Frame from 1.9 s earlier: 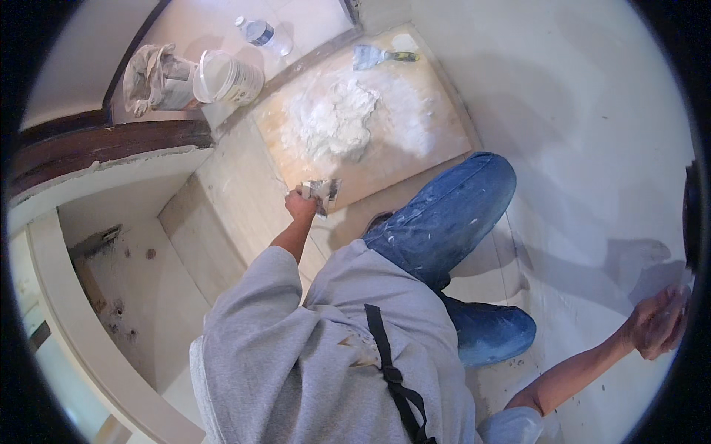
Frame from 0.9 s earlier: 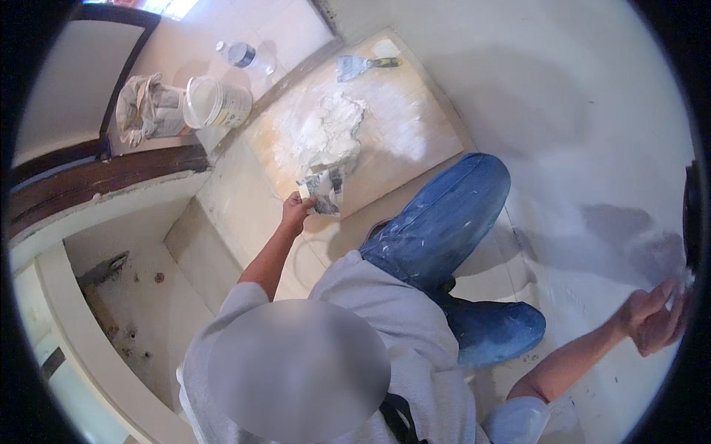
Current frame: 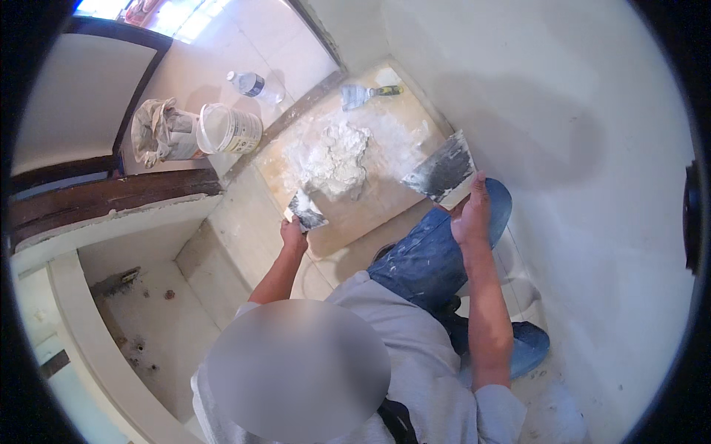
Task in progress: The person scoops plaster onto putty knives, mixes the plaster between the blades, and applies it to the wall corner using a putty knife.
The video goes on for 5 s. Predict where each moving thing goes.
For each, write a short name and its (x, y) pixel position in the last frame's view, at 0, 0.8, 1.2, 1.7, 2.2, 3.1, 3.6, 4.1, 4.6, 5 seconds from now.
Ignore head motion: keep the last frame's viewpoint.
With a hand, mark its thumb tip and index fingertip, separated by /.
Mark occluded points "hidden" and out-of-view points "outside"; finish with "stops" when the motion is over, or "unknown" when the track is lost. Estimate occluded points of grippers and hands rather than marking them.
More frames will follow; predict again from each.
wide metal putty knife with cream grip: (306, 211) (317, 177) (362, 152) (549, 310) (573, 376) (600, 282) (563, 272) (557, 292) (549, 280) (539, 274)
wide metal putty knife with cream grip: (444, 173) (453, 215) (445, 219) (541, 327) (561, 373) (535, 334) (543, 314) (575, 360) (540, 335) (543, 317)
left hand: (298, 212)/(296, 209) (305, 181)/(303, 180) (348, 158)/(347, 142) (547, 305)/(551, 302) (573, 352)/(578, 369) (616, 290)/(628, 269) (570, 277)/(574, 258) (564, 288)/(566, 277) (553, 278)/(552, 269) (542, 270)/(542, 262)
right hand: (479, 174)/(462, 167) (479, 215)/(465, 202) (472, 222)/(459, 207) (544, 349)/(547, 329) (550, 383)/(556, 368) (532, 343)/(536, 335) (548, 326)/(549, 316) (582, 376)/(582, 362) (540, 349)/(542, 338) (543, 329)/(547, 321)

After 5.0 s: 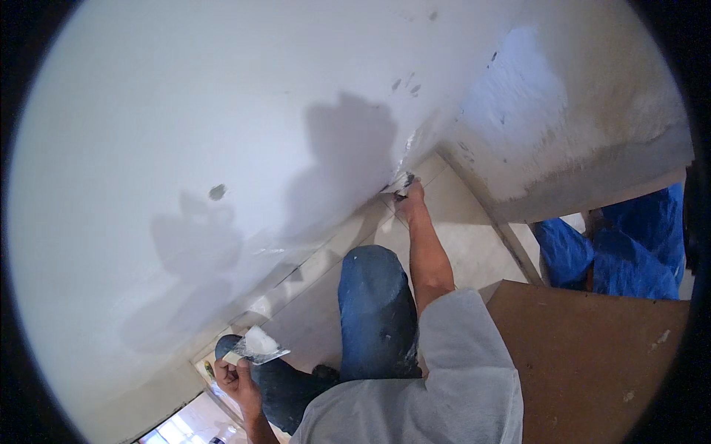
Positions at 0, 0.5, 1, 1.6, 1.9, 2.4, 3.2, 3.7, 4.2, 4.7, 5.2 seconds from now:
wide metal putty knife with cream grip: (254, 347) (269, 329) (342, 269) (318, 284) (337, 311) (333, 260) (344, 306) (338, 333) (352, 348) (356, 348) (351, 351)
wide metal putty knife with cream grip: (399, 184) (424, 135) (403, 243) (380, 300) (415, 276) (407, 337) (402, 299) (384, 254) (369, 243) (374, 256) (387, 281)
left hand: (240, 360)/(236, 359) (250, 332)/(252, 322) (321, 274)/(325, 261) (293, 291)/(296, 275) (312, 300)/(327, 283) (304, 268)/(305, 246) (334, 302)/(345, 306) (325, 333)/(324, 325) (339, 350)/(339, 341) (344, 348)/(344, 340) (338, 351)/(336, 342)
right hand: (414, 176)/(403, 174) (452, 126)/(433, 125) (417, 268)/(414, 251) (391, 314)/(384, 296) (443, 273)/(417, 260) (433, 342)/(421, 330) (431, 307)/(416, 292) (402, 252)/(392, 247) (382, 234)/(375, 236) (385, 244)/(373, 249) (404, 279)/(388, 272)

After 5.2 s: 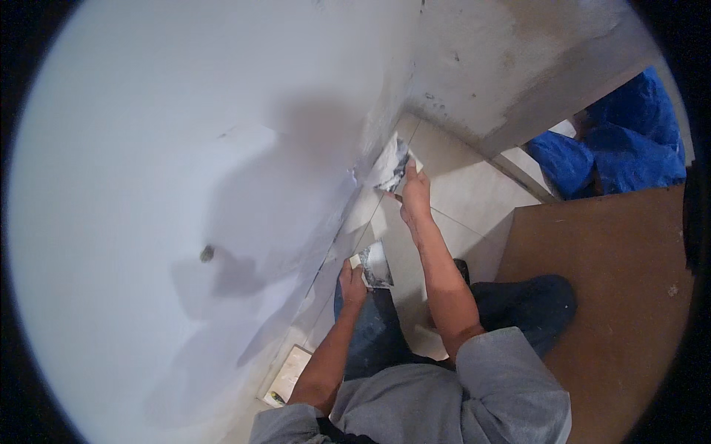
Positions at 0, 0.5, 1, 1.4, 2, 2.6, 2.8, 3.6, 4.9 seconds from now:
wide metal putty knife with cream grip: (372, 266) (377, 266) (371, 265) (379, 263) (369, 267) (379, 236) (383, 229) (349, 226) (385, 289)
wide metal putty knife with cream grip: (394, 166) (387, 176) (372, 143) (398, 173) (364, 188) (387, 183) (417, 238) (431, 242) (379, 202)
left hand: (359, 265)/(357, 259) (362, 267)/(361, 262) (357, 268)/(357, 263) (363, 262)/(363, 258) (355, 270)/(354, 264) (361, 242)/(363, 234) (364, 239)/(366, 229) (331, 254)/(327, 238) (372, 293)/(371, 287)
right hand: (409, 160)/(395, 160) (392, 165)/(390, 172) (375, 137)/(376, 142) (409, 168)/(399, 170) (374, 174)/(364, 183) (406, 191)/(393, 193) (419, 243)/(408, 223) (466, 237)/(442, 230) (390, 197)/(383, 197)

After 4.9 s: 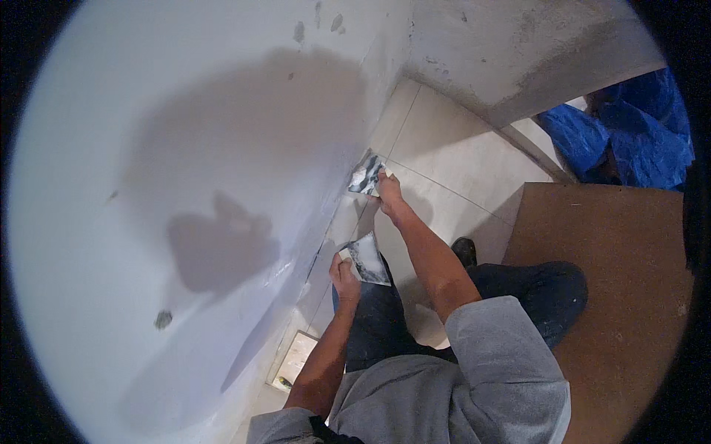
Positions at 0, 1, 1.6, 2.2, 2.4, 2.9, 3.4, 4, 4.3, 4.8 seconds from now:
wide metal putty knife with cream grip: (366, 260) (372, 266) (386, 257) (391, 243) (374, 264) (375, 268) (378, 262) (374, 265) (372, 265) (386, 251)
wide metal putty knife with cream grip: (369, 174) (344, 173) (387, 181) (328, 159) (367, 176) (374, 201) (365, 192) (379, 196) (374, 198) (327, 171)
left hand: (349, 262)/(351, 257) (353, 264)/(359, 265) (369, 256)/(373, 254) (366, 261)/(369, 258) (357, 263)/(361, 262) (357, 266)/(362, 261) (361, 262)/(363, 257) (357, 262)/(357, 258) (358, 260)/(362, 261) (365, 258)/(369, 256)
right hand: (379, 168)/(375, 169) (350, 169)/(351, 175) (390, 167)/(387, 168) (319, 166)/(334, 153) (368, 175)/(367, 182) (380, 187)/(379, 199) (368, 177)/(364, 184) (387, 179)/(381, 186) (385, 184)/(380, 188) (315, 177)/(332, 169)

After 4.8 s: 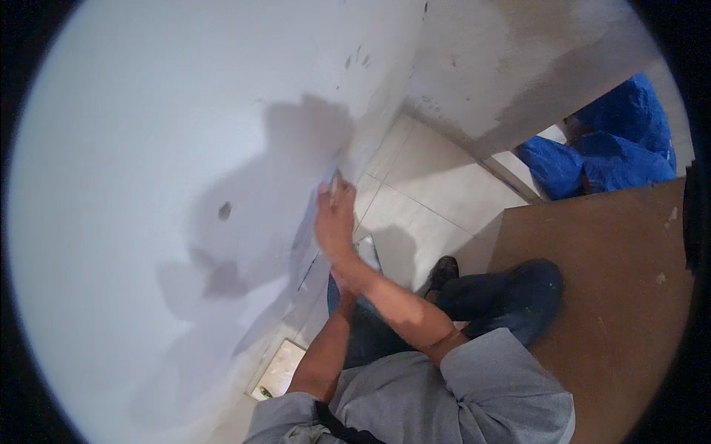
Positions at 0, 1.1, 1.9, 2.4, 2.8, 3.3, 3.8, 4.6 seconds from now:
wide metal putty knife with cream grip: (368, 253) (298, 382) (373, 412) (355, 411) (347, 414) (313, 422) (296, 437) (295, 438)
wide metal putty knife with cream grip: (336, 181) (360, 274) (289, 315) (290, 314) (293, 317) (324, 343) (302, 420) outside
left hand: (349, 260)/(351, 258) (288, 391)/(285, 380) (375, 418)/(376, 416) (359, 418)/(359, 416) (350, 421)/(349, 418) (321, 427)/(314, 426) (293, 443)/(283, 434) outside/(289, 441)
right hand: (326, 187)/(338, 177) (383, 278)/(368, 262) (287, 312)/(277, 295) (286, 318)/(277, 296) (289, 313)/(281, 301) (316, 333)/(317, 329) (287, 415)/(291, 413) (313, 440)/outside

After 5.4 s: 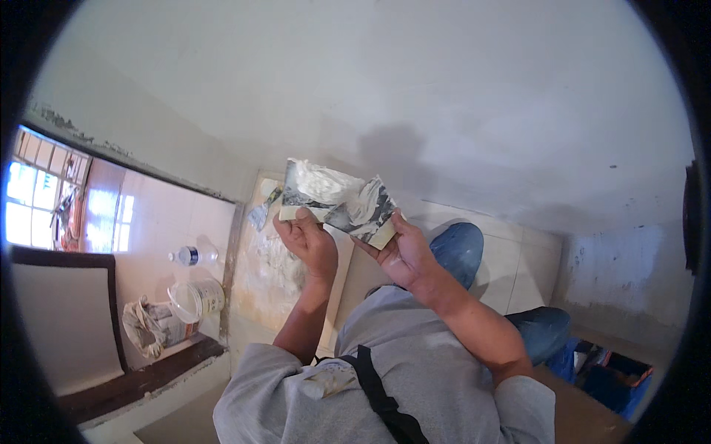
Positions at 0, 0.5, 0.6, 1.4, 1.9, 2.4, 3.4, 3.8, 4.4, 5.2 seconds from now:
wide metal putty knife with cream grip: (315, 190) (387, 197) (402, 194) (414, 197) (419, 228) (443, 248) (439, 251) (442, 254) (438, 250) (432, 250)
wide metal putty knife with cream grip: (367, 212) (421, 194) (437, 196) (445, 231) (469, 232) (521, 252) (520, 251) (538, 248) (589, 217) (519, 250)
left hand: (301, 207)/(296, 208) (359, 196)/(366, 198) (370, 193)/(380, 194) (412, 197)/(425, 191) (428, 216)/(440, 211) (443, 234)/(445, 238) (440, 239)/(435, 239) (441, 239)/(437, 241) (436, 236)/(436, 236) (430, 236)/(429, 235)
right hand: (397, 209)/(374, 203) (445, 199)/(420, 186) (460, 203)/(437, 188) (479, 226)/(453, 218) (502, 228)/(475, 219) (534, 264)/(527, 249) (529, 254)/(525, 248) (547, 246)/(540, 244) (602, 225)/(590, 226) (528, 252)/(523, 252)

